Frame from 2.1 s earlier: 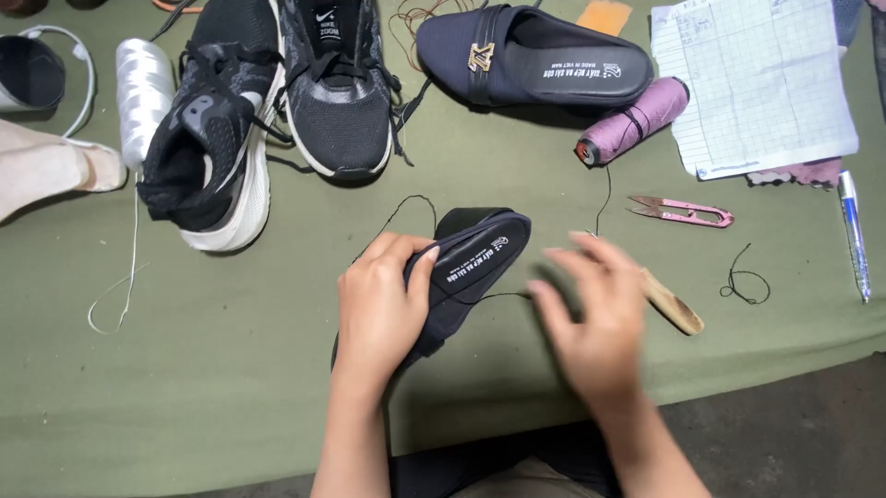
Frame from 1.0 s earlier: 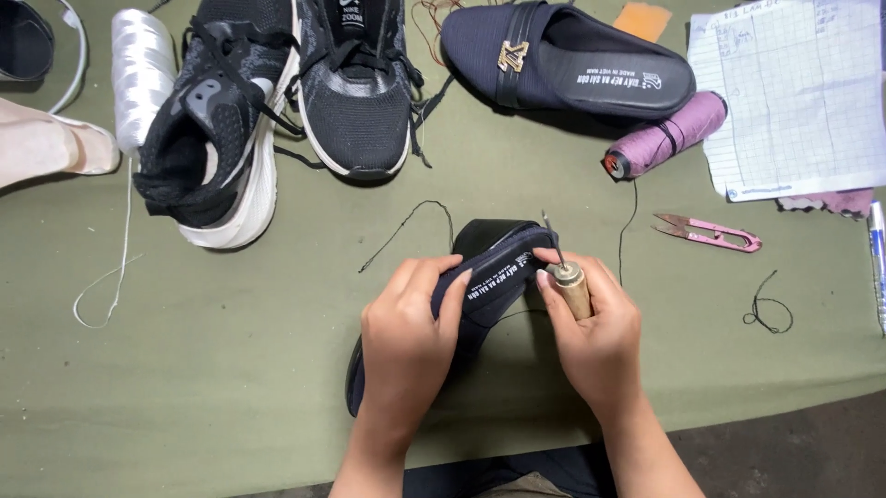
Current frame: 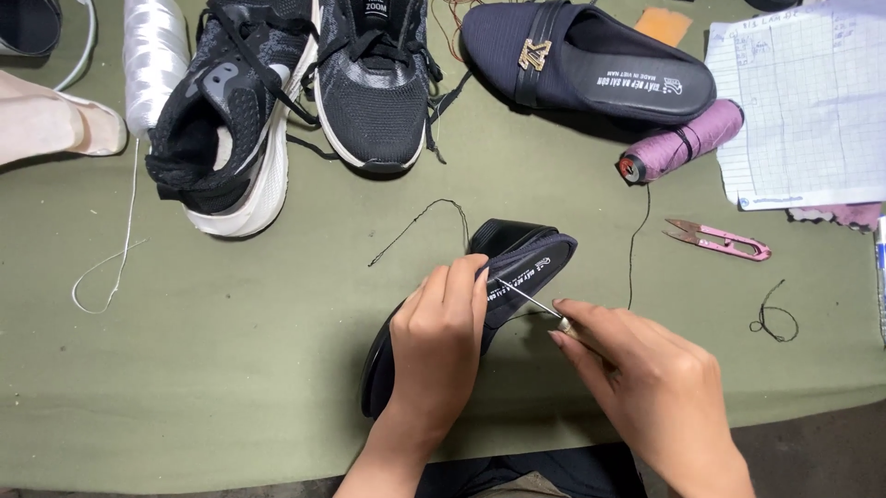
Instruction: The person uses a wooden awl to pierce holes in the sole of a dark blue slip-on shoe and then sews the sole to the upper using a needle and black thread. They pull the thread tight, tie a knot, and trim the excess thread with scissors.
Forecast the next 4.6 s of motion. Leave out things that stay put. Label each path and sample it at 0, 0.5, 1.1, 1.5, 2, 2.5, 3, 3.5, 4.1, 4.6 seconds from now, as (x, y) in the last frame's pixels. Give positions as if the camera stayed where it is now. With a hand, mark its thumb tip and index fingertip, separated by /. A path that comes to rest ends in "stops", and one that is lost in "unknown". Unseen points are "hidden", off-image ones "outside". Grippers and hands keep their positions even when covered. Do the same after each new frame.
wooden-handled awl: (574, 332) (590, 306) (591, 297) (585, 294) (588, 309) (588, 319) (589, 311) (600, 306) (585, 309) (592, 317)
left hand: (479, 269)/(480, 264) (482, 276)/(483, 271) (486, 279)/(488, 272) (487, 280)/(488, 276) (471, 269)/(473, 269) (476, 276)/(478, 274) (483, 282)/(480, 279) (481, 289)/(482, 283) (470, 274)/(470, 276) (477, 280)/(476, 283)
right hand: (570, 330)/(565, 316) (640, 316)/(581, 300) (627, 294)/(599, 315) (604, 307)/(585, 299) (603, 316)/(572, 297) (614, 317)/(570, 305) (634, 309)/(569, 300) (642, 315)/(581, 304) (609, 319)/(575, 301) (608, 328)/(578, 308)

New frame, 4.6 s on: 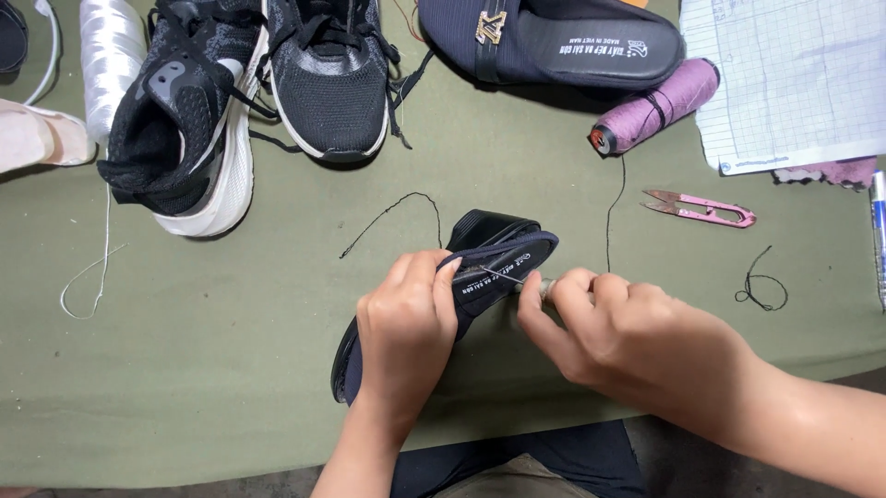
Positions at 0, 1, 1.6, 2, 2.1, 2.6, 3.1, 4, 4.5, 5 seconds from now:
dark blue slip-on shoe: (461, 290) (465, 290) (468, 287) (472, 286) (473, 289) (467, 281) (470, 271) (455, 271) (459, 290) (465, 290)
wooden-handled awl: (550, 290) (546, 289) (543, 304) (558, 314) (561, 314) (554, 322) (544, 331) (535, 303) (551, 317) (553, 310)
left hand: (445, 262)/(446, 264) (448, 261)/(449, 266) (455, 266)/(454, 264) (470, 302)/(473, 275) (439, 307)/(473, 281) (457, 289)/(457, 275) (447, 262)/(459, 267) (441, 254)/(437, 259) (439, 260)/(429, 276) (444, 263)/(438, 274)
right hand: (575, 302)/(545, 284) (573, 295)/(545, 280) (549, 299)/(536, 293) (548, 343)/(532, 298) (574, 346)/(527, 297) (581, 361)/(521, 301) (573, 337)/(514, 299) (555, 328)/(507, 284) (588, 333)/(515, 292) (559, 331)/(512, 286)

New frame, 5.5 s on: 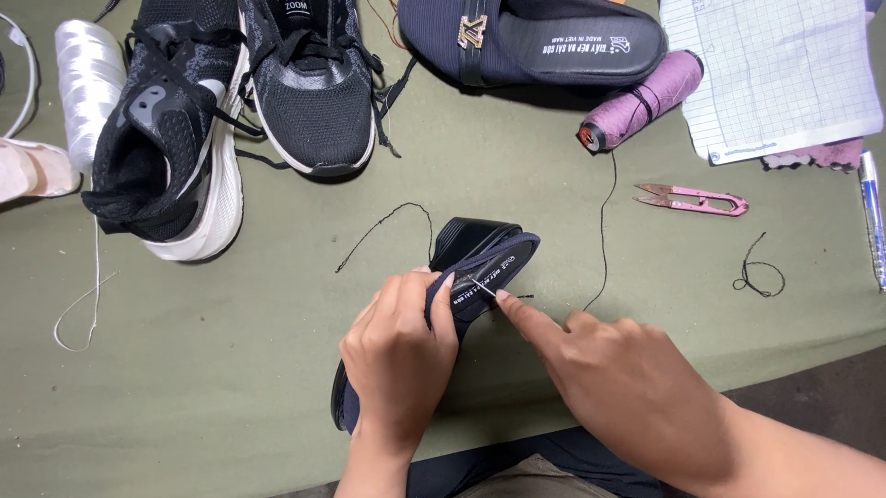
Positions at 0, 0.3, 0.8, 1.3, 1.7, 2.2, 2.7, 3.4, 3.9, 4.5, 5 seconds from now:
dark blue slip-on shoe: (457, 302) (458, 300) (456, 293) (453, 283) (442, 270) (445, 267) (440, 268) (430, 270) stops
wooden-handled awl: (551, 324) (549, 325) (542, 339) (540, 337) (543, 330) (536, 342) (522, 334) (521, 318) (517, 313) (518, 307) (515, 302)
left hand: (438, 274)/(433, 289) (440, 277)/(433, 290) (451, 292)/(446, 285) (450, 286)/(444, 270) (438, 282)/(434, 263) (424, 268)/(434, 263) (414, 267)/(428, 261) (402, 256)/(416, 258) (401, 262)/(415, 257) stops
right hand: (560, 350)/(506, 295) (561, 355)/(506, 300) (557, 363)/(512, 313) (533, 348)/(507, 305) (520, 335)/(510, 314) (524, 351)/(510, 314) (509, 337)/(503, 302) (517, 322)/(489, 311) (503, 319)/(485, 313) (503, 310)/(483, 305) (500, 300)/(479, 300)

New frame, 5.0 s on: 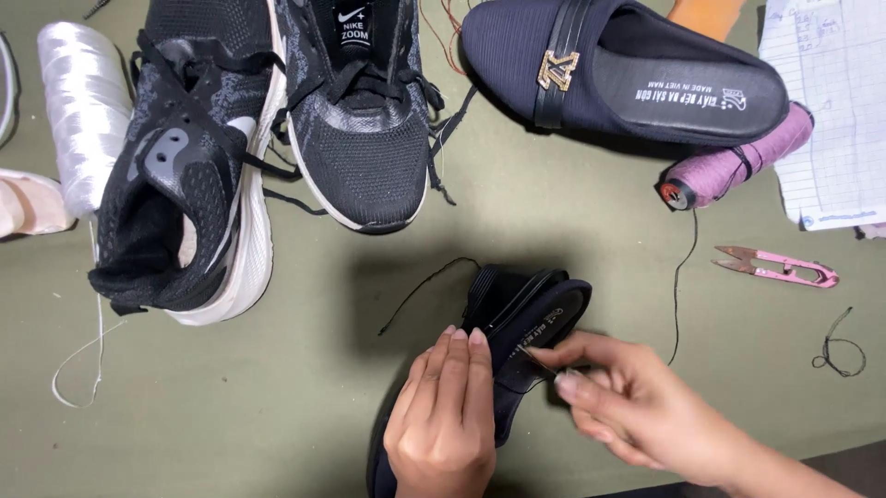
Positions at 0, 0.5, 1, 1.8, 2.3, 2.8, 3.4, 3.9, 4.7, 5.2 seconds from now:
dark blue slip-on shoe: (501, 360) (500, 363) (498, 363) (499, 358) (506, 367) (491, 409) (490, 399) (490, 399) (511, 386) (505, 384)
wooden-handled awl: (577, 380) (583, 390) (569, 390) (585, 396) (581, 386) (591, 392) (595, 394) (593, 391) (590, 400) (586, 404)
length of black thread: (451, 261) (451, 261) (451, 261) (451, 261) (451, 261) (451, 261) (457, 269) (505, 301) (459, 300) (457, 299)
left hand: (465, 350)/(475, 339) (465, 354)/(475, 340) (461, 354)/(471, 341) (463, 343)/(473, 338) (487, 368)/(499, 354) (470, 366)/(468, 335) (482, 321)/(471, 335) (514, 320)/(506, 328) (517, 352)/(493, 380) (519, 353)/(505, 366)
right hand: (563, 380)/(532, 369) (551, 394)/(533, 358) (544, 398)/(532, 351) (556, 367)/(526, 360) (572, 388)/(544, 366) (567, 407)/(560, 349) (577, 403)/(587, 370) (573, 401)/(575, 373) (564, 406)/(558, 385) (558, 411)/(544, 379)

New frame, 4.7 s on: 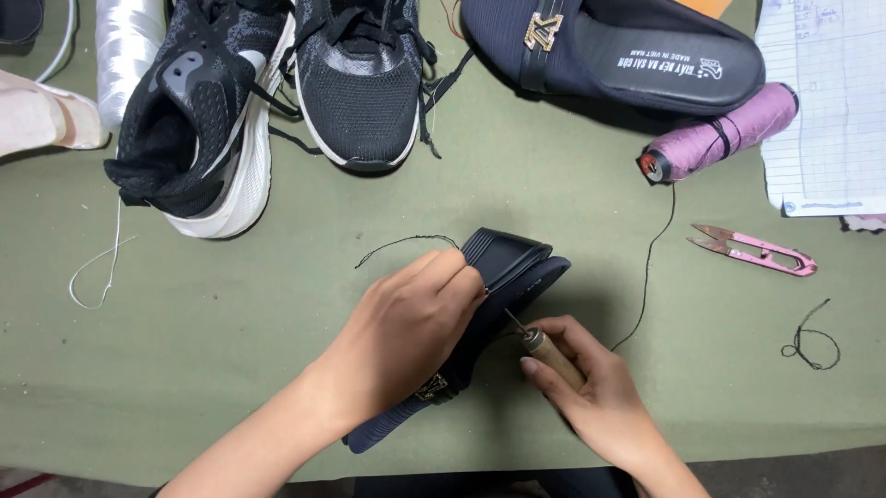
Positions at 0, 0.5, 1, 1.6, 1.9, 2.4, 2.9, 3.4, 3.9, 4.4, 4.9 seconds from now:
dark blue slip-on shoe: (473, 329) (471, 332) (449, 327) (449, 327) (449, 327) (457, 322) (465, 320) (443, 331) (465, 323) (470, 316) (446, 244)
wooden-handled awl: (548, 354) (543, 356) (536, 353) (534, 371) (534, 371) (534, 371) (534, 371) (534, 371) (534, 371) (534, 371) (502, 263)
length of black thread: (429, 237) (427, 235) (394, 262) (473, 403) (491, 350) (506, 345) (512, 345) (353, 473) (529, 338) (424, 461) (424, 461)
left hand: (476, 289)/(450, 311) (479, 291)/(463, 301) (412, 316)/(427, 320) (464, 418)/(470, 419) (347, 438)/(357, 417) (482, 347)/(458, 293) (458, 319)/(458, 291) (389, 323)/(400, 288) (472, 325)/(471, 295) (459, 300)/(467, 300) (456, 226)/(452, 205)
right hand: (527, 363)/(525, 345) (519, 366)/(512, 337) (524, 358)/(514, 338) (477, 366)/(454, 352) (508, 395)/(488, 382) (567, 410)/(529, 413) (601, 379)/(578, 389) (389, 459)/(374, 446) (376, 468)/(376, 470) (547, 367)/(550, 339) (489, 265)/(486, 266)

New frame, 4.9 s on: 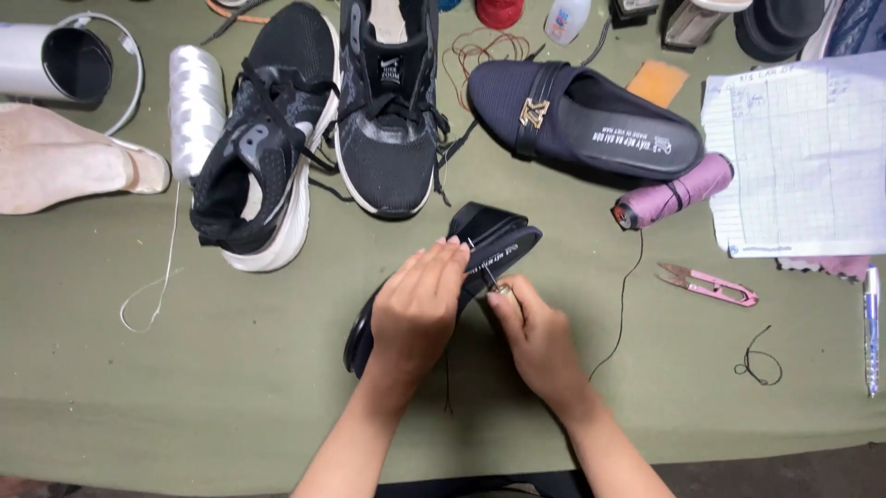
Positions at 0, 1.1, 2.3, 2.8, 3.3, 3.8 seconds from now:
dark blue slip-on shoe: (460, 279) (464, 284) (441, 284) (454, 298) (459, 326) (476, 310)
wooden-handled awl: (507, 296) (504, 314) (557, 366) (596, 331) (631, 334) (631, 334)
length of black thread: (448, 380) (447, 387) (501, 285) (482, 300) (461, 274) (503, 297)
left hand: (468, 265)/(465, 248) (453, 259)/(467, 262) (442, 249)/(433, 229) (453, 269)/(448, 252) (445, 286)/(454, 263) (475, 287)/(471, 266)
right hand: (493, 296)/(490, 297) (498, 319)/(505, 314) (557, 347)/(537, 353) (588, 333)/(589, 308) (471, 268)/(469, 272) (528, 289)/(532, 284)

